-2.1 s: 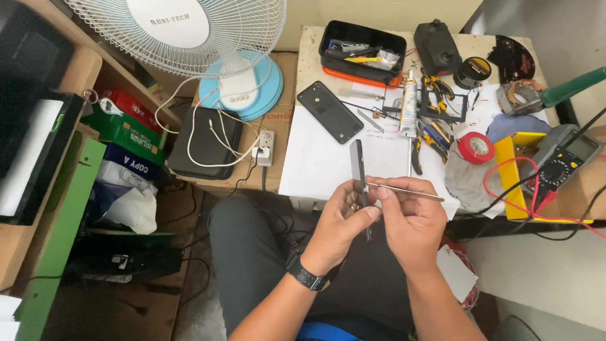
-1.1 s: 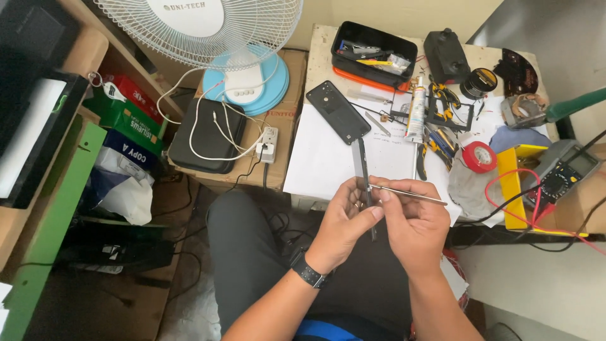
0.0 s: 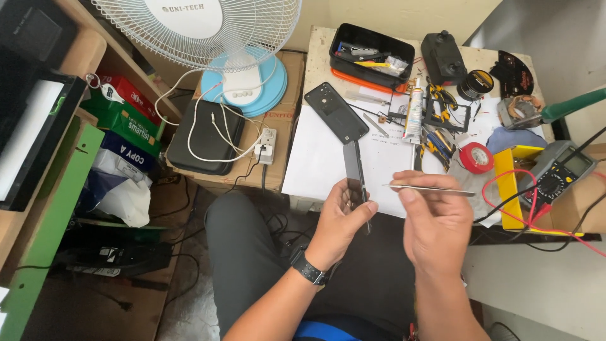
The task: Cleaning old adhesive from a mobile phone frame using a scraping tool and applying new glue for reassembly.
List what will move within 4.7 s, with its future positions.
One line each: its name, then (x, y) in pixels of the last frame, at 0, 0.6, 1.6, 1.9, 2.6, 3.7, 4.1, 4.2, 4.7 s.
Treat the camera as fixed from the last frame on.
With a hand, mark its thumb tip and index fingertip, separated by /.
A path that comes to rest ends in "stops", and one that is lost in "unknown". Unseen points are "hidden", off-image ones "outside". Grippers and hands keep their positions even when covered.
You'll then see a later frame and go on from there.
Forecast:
black phone body without back cover: (357, 185) (389, 187) (448, 178) (451, 179) (405, 206) (392, 206) stops
thin metal scraping tool: (429, 189) (483, 216) (481, 221) (500, 225) (458, 210) (442, 203) stops
left hand: (377, 203)/(360, 180) (404, 205)/(392, 183) (468, 196)/(445, 173) (470, 201)/(452, 176) (416, 232)/(419, 199) (410, 231)/(402, 198) (410, 229)/(401, 198) (411, 229)/(401, 197) (409, 227)/(397, 195)
right hand: (403, 187)/(413, 182) (463, 202)/(471, 204) (471, 213)/(473, 211) (488, 214)/(491, 212) (444, 208)/(446, 202) (426, 201)/(431, 196) stops

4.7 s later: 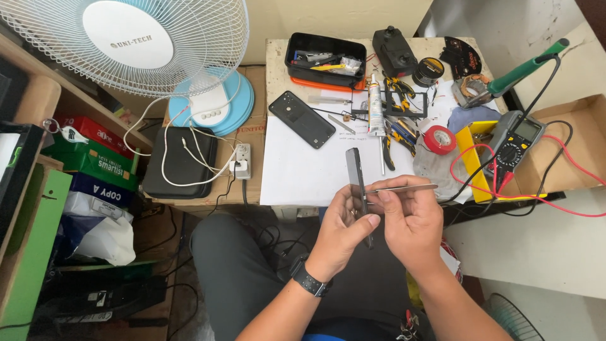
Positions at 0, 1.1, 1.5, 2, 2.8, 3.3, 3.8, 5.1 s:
left hand: (381, 217)/(367, 188) (374, 214)/(367, 189) (374, 213)/(368, 189) (375, 213)/(366, 186) (376, 214)/(365, 188) (367, 216)/(373, 192) (363, 230)/(376, 194) (376, 225)/(367, 185)

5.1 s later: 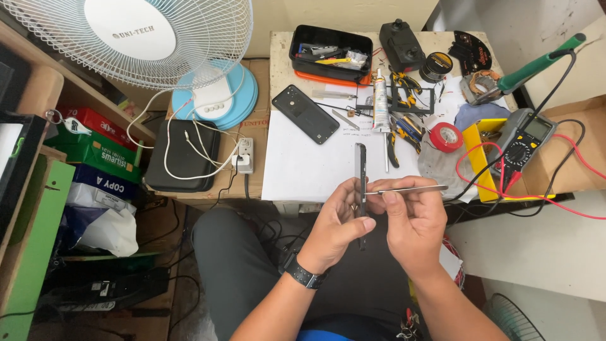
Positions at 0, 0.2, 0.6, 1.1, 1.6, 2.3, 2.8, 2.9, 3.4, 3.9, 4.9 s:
black phone body without back cover: (362, 195) (361, 195) (361, 195) (360, 195) (360, 194) (346, 184) (374, 182) (393, 174) (421, 164) (421, 164) (373, 204)
thin metal scraping tool: (406, 190) (406, 190) (405, 190) (405, 189) (404, 186) (428, 178) (467, 195) (460, 193) (448, 203) (448, 188) (447, 155)
left hand: (378, 223)/(370, 182) (378, 222)/(370, 182) (377, 222)/(370, 182) (376, 218)/(373, 181) (376, 216)/(370, 184) (367, 208)/(334, 179) (393, 199)/(376, 175) (410, 189)/(396, 168) (442, 179)/(417, 160) (445, 177)/(417, 158) (383, 223)/(381, 202)
right hand: (391, 191)/(396, 185) (392, 190)/(396, 184) (392, 190)/(396, 185) (392, 188)/(396, 183) (392, 186)/(396, 181) (410, 175)/(417, 174) (453, 187)/(459, 187) (447, 187)/(452, 188) (440, 198)/(443, 199) (452, 192)/(450, 199) (396, 192)/(393, 196)

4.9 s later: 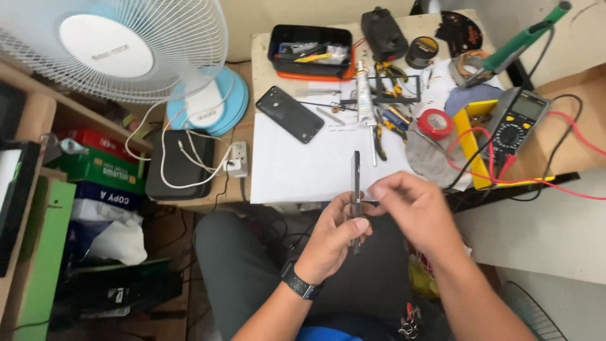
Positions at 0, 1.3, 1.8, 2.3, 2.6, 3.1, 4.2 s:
black phone body without back cover: (357, 201) (340, 205) (336, 203) (333, 202) (332, 201) (333, 205) (309, 195)
left hand: (365, 220)/(366, 197) (356, 231)/(342, 195) (357, 226)/(337, 191) (357, 224)/(333, 189) (347, 220)/(338, 192) (335, 226)/(345, 202) (306, 197)/(311, 180)
right hand: (379, 187)/(376, 191) (353, 203)/(350, 200) (351, 202)/(347, 199) (350, 201)/(347, 198) (352, 198)/(343, 196) (355, 197)/(358, 196) (326, 209)/(326, 202)

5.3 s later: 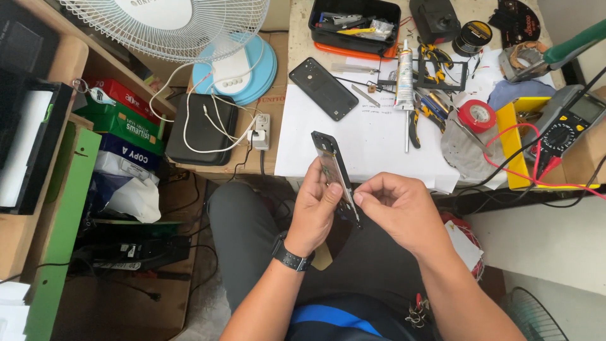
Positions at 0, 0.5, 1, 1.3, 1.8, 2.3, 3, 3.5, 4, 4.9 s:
black phone body without back cover: (337, 179) (338, 179) (348, 188) (346, 187) (344, 186) (343, 184) (338, 180) (341, 182) stops
left hand: (339, 184)/(331, 154) (339, 183)/(329, 151) (346, 182)/(353, 159) (345, 180)/(349, 156) (348, 183)/(345, 155) (345, 182)/(340, 154) (337, 175)/(336, 152) (339, 180)/(350, 160) (343, 189)/(355, 165) (346, 194)/(353, 167)
right hand: (360, 198)/(356, 196) (360, 199)/(357, 197) (363, 195)/(358, 195) (364, 198)/(358, 197) (364, 199)/(360, 198) (363, 198)/(360, 196) (366, 185)/(356, 187) (356, 186)/(348, 191) (353, 188)/(346, 188) (357, 191)/(351, 190)

